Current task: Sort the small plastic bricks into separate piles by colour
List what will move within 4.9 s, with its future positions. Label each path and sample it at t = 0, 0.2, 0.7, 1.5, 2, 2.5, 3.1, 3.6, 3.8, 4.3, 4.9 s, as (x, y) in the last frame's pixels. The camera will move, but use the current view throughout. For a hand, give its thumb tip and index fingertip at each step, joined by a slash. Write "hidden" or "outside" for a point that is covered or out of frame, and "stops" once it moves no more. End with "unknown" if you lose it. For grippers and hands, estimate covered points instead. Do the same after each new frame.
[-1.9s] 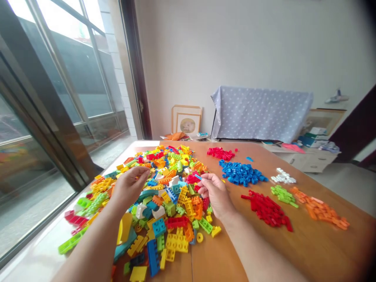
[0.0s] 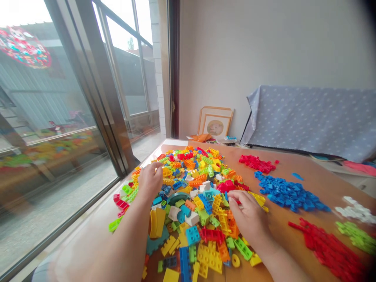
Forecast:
left hand: (162, 168)/(164, 166) (162, 171)/(163, 167) (184, 184)/(189, 181) (159, 162)/(158, 164) (153, 162)/(154, 163) (156, 161)/(158, 164) (157, 162)/(158, 165) (158, 162)/(159, 165) (157, 162)/(159, 165) (157, 162)/(158, 163) (156, 165)/(156, 164)
right hand: (233, 200)/(229, 196) (234, 199)/(231, 196) (223, 194)/(220, 190) (176, 172)/(179, 172) (189, 164)/(186, 166) (190, 171)/(191, 172) (187, 176)/(189, 174) (186, 176)/(187, 172) (186, 171)/(185, 167) (177, 173)/(177, 169) (176, 182)/(181, 181)

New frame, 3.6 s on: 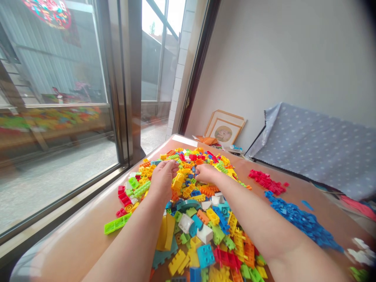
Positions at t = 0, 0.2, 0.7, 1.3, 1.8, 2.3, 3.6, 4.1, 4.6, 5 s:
left hand: (177, 160)/(175, 163) (176, 160)/(175, 163) (176, 160)/(175, 161) (172, 162)/(172, 161) (169, 162)/(175, 162) (174, 164)/(174, 162) (172, 163)/(176, 162) (172, 163)/(175, 162) stops
right hand: (197, 179)/(198, 176) (197, 174)/(196, 170) (189, 175)/(189, 170) (187, 184)/(193, 185) (188, 165)/(189, 164) (206, 181)/(209, 180) (209, 167)/(207, 165) (208, 169)/(206, 171) (203, 165)/(200, 165) (197, 172)/(191, 170)

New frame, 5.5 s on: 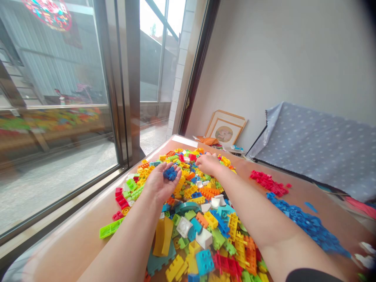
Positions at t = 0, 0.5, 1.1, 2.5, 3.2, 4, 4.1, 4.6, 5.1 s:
handful of small blue bricks: (170, 174) (171, 174) (174, 172) (209, 177) hidden hidden hidden hidden hidden
small round blue piece: hidden hidden hidden hidden (187, 175) (185, 172) (186, 172) (212, 188) (224, 203)
left hand: (167, 164)/(171, 163) (165, 163)/(172, 162) (162, 162)/(175, 160) (179, 158)/(195, 163) (178, 159)/(189, 164) (185, 172)/(187, 162) (186, 174)/(188, 162) (211, 187)/(209, 184) (220, 204)/(218, 199)
right hand: (200, 167)/(196, 167) (194, 172)/(193, 171) (185, 167)/(184, 162) (203, 184)/(204, 177) (313, 218)/(315, 216) (322, 215)/(316, 210) (327, 215)/(322, 210) (276, 210)/(266, 205) (229, 206)/(222, 205)

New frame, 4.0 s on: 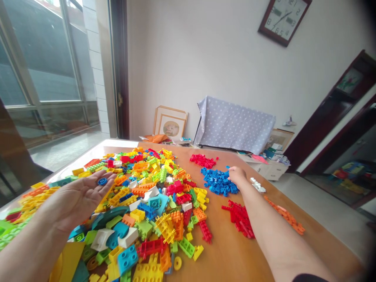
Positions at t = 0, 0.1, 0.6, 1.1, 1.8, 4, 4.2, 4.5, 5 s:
small round blue piece: (102, 182) (103, 181) (126, 187) (133, 197) hidden hidden hidden hidden hidden
left hand: (101, 181)/(104, 169) (103, 184)/(106, 169) (122, 187)/(125, 185) (128, 200)/(132, 196) (117, 183)/(122, 179) unknown
right hand: (229, 173)/(228, 171) (231, 172)/(230, 170) (183, 183)/(180, 183) (132, 199)/(131, 200) (238, 180)/(237, 179) (230, 210)/(228, 204) (234, 211)/(230, 209) (235, 214)/(231, 210) (237, 211)/(233, 207)

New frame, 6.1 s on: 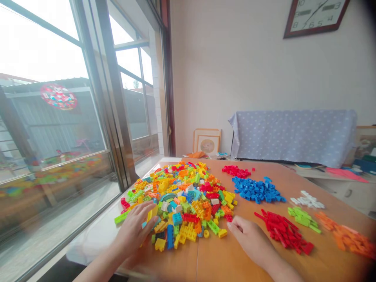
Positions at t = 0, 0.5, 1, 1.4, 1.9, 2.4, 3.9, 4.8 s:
left hand: (155, 219)/(158, 207) (176, 184)/(177, 182) (196, 166)/(195, 166) (195, 173)/(194, 173) (179, 174)/(178, 174) (195, 168)/(196, 169) (188, 172)/(187, 173) (196, 177)/(198, 175)
right hand: (230, 225)/(238, 236) (216, 191)/(218, 198) (220, 194)/(216, 193) (221, 195)/(217, 193) (220, 196)/(218, 194) (221, 195)/(218, 193) stops

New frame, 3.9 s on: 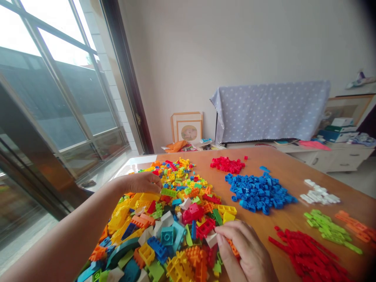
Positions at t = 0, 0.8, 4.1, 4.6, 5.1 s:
handful of thin lime green bricks: hidden hidden hidden (235, 237) (240, 244)
left hand: (161, 189)/(161, 190) (177, 186)/(179, 183) (189, 175)/(187, 172) (216, 209)/(215, 202) (206, 243)/(209, 230)

